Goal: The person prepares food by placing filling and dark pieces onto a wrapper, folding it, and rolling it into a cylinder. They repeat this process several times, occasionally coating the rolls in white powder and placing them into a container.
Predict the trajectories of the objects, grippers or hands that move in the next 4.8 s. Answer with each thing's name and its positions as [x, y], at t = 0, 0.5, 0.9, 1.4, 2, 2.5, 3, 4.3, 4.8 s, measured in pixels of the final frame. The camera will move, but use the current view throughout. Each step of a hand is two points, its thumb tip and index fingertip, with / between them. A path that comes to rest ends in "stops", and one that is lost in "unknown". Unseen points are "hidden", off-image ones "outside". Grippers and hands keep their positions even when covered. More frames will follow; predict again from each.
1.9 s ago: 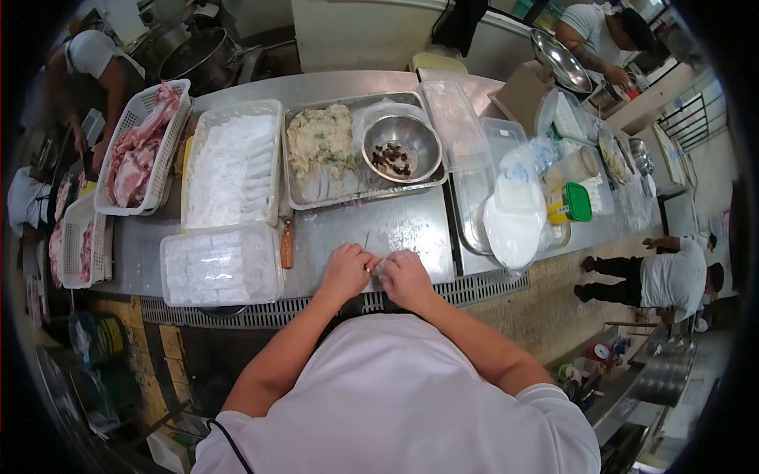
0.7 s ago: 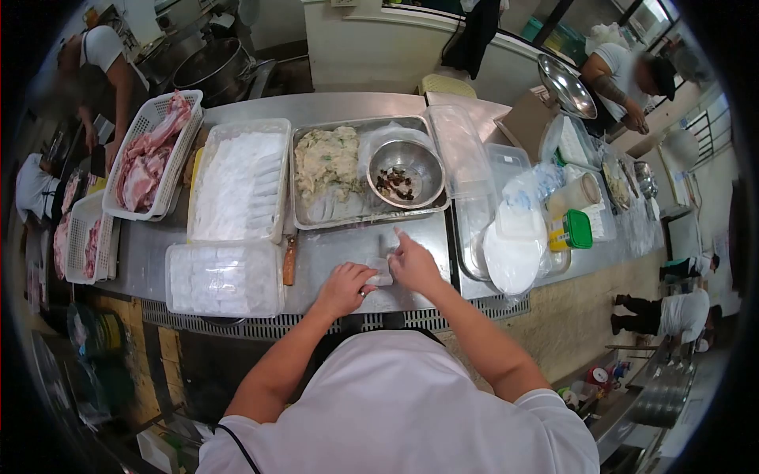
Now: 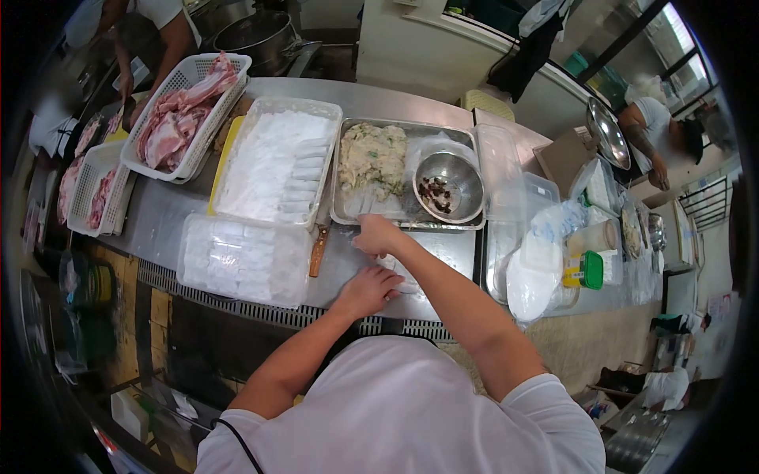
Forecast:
white spring roll: [404, 287] [406, 287] [406, 287] [400, 279] [400, 262] [369, 222] [306, 122] [318, 138] [318, 138]
left hand: [397, 295]/[402, 280] [397, 296]/[401, 280] [398, 294]/[402, 280] [399, 285]/[403, 272] [394, 263]/[394, 246] [369, 282]/[367, 265] [367, 280]/[364, 265] [371, 283]/[371, 266] [423, 291]/[422, 272]
right hand: [358, 242]/[360, 234] [408, 269]/[393, 236] [427, 282]/[405, 264] [407, 294]/[406, 279] [406, 278]/[410, 251] [369, 224]/[361, 214] [308, 125]/[308, 118] [419, 287]/[414, 277] [451, 293]/[444, 281]

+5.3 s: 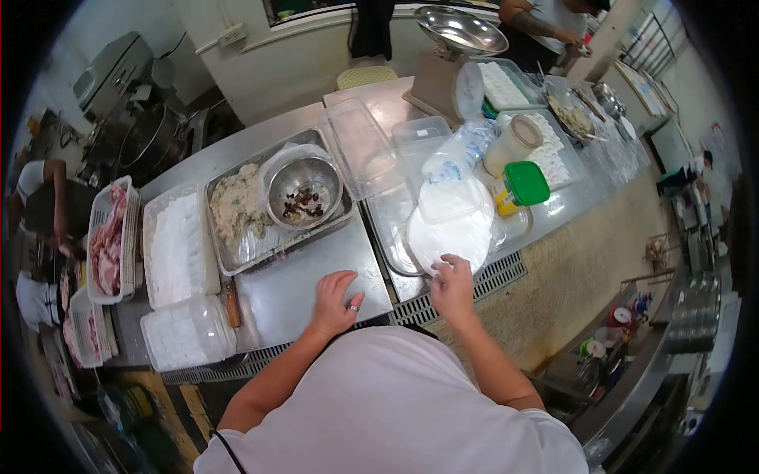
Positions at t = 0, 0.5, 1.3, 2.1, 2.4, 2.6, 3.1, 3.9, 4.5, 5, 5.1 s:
thin white spring roll wrapper: [451, 237] [451, 237] [446, 237] [330, 285] [312, 306] [309, 291] [313, 284] stops
left hand: [358, 295]/[353, 275] [359, 297]/[355, 277] [360, 302]/[358, 282] [303, 303]/[307, 294] [293, 326]/[293, 311] [293, 325]/[292, 299] [293, 313]/[290, 305] [293, 314]/[293, 305] [291, 312]/[289, 305] stops
right hand: [436, 279]/[436, 265] [449, 251]/[454, 246] [430, 276]/[432, 274] [347, 308]/[342, 296] [341, 314]/[337, 306] [344, 315]/[336, 307] [343, 308]/[347, 301] [327, 303]/[324, 276] [261, 242]/[266, 238] [260, 248]/[260, 246] [259, 246]/[260, 245]

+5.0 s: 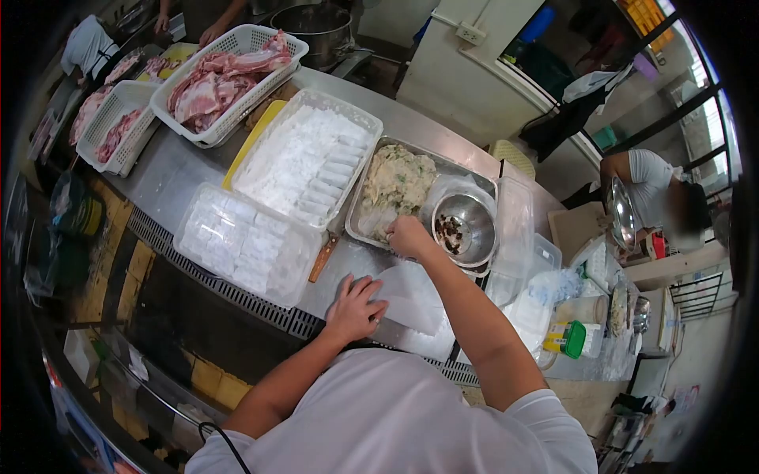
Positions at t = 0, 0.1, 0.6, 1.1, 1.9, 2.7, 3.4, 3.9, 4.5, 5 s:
portion of beige filling: [389, 233] [386, 232] [383, 232] [409, 229] [398, 312] stops
right hand: [392, 235]/[388, 232] [393, 234]/[389, 231] [380, 237]/[380, 233] [402, 225]/[396, 227] [406, 318]/[406, 312] [417, 321]/[415, 315] [425, 318]/[422, 315] [511, 279]/[513, 257] [473, 228]/[471, 219] [458, 226]/[457, 217]

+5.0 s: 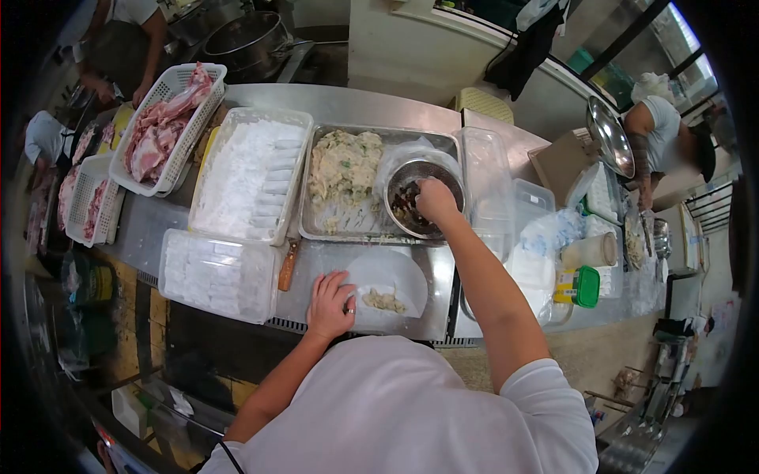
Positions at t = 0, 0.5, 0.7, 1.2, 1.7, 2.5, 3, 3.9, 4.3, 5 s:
pinch of dark pieces: hidden hidden hidden [404, 196] [424, 197] [379, 306] stops
right hand: [420, 195]/[418, 186] [418, 195]/[410, 187] [415, 203]/[409, 199] [413, 201]/[411, 199] [425, 190]/[419, 186] [389, 311]/[386, 303] [378, 311]/[384, 297] [430, 211]/[429, 208] [423, 205]/[423, 202] [405, 296]/[404, 292]

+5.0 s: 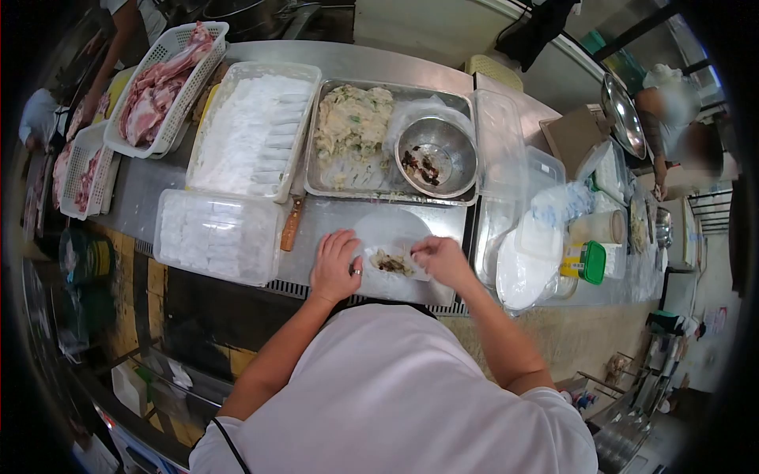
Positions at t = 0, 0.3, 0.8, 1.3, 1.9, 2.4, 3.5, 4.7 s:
thin white spring roll wrapper: [394, 243] [394, 243] [392, 243] [396, 247] [403, 248] [395, 260] [395, 283] [399, 266]
left hand: [357, 261]/[357, 241] [357, 260]/[356, 241] [351, 242]/[347, 224] [358, 251]/[348, 246] [386, 270]/[384, 266] [386, 277]/[392, 256] [385, 299]/[392, 286] [394, 270]/[402, 257]
right hand: [416, 257]/[413, 253] [409, 271]/[406, 266] [431, 262]/[437, 256] [415, 279]/[417, 283] [410, 277]/[413, 280] [400, 278]/[400, 272] [400, 303]/[401, 288] [408, 274]/[409, 266]

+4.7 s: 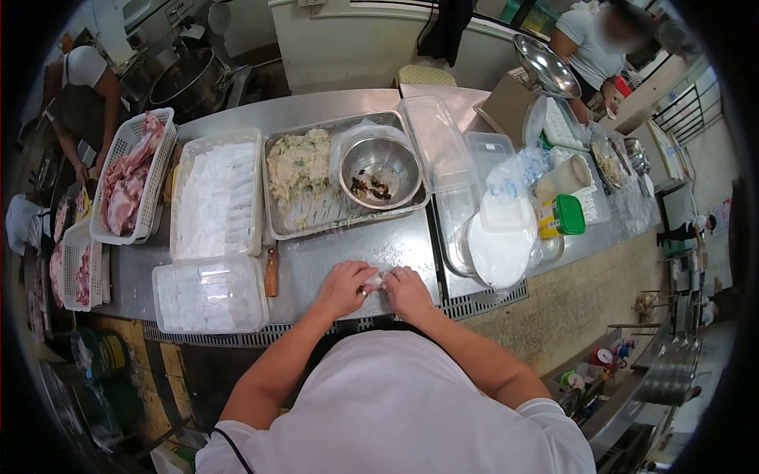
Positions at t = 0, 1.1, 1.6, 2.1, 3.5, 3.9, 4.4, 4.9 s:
thin white spring roll wrapper: [375, 281] [370, 286] [379, 280] [380, 282] [367, 259] [267, 177] [234, 135] [226, 150]
left hand: [372, 286]/[375, 272] [368, 291]/[371, 276] [369, 290]/[374, 274] [372, 291]/[375, 275] [337, 280]/[326, 257] [328, 278]/[316, 259] [326, 277]/[314, 259] [328, 279]/[319, 264]
right hand: [387, 286]/[385, 278] [292, 257]/[296, 241] [322, 253]/[306, 234] [398, 274]/[370, 263] [374, 271]/[368, 242] [269, 179]/[264, 162] [238, 130]/[235, 125] [289, 215]/[282, 206]

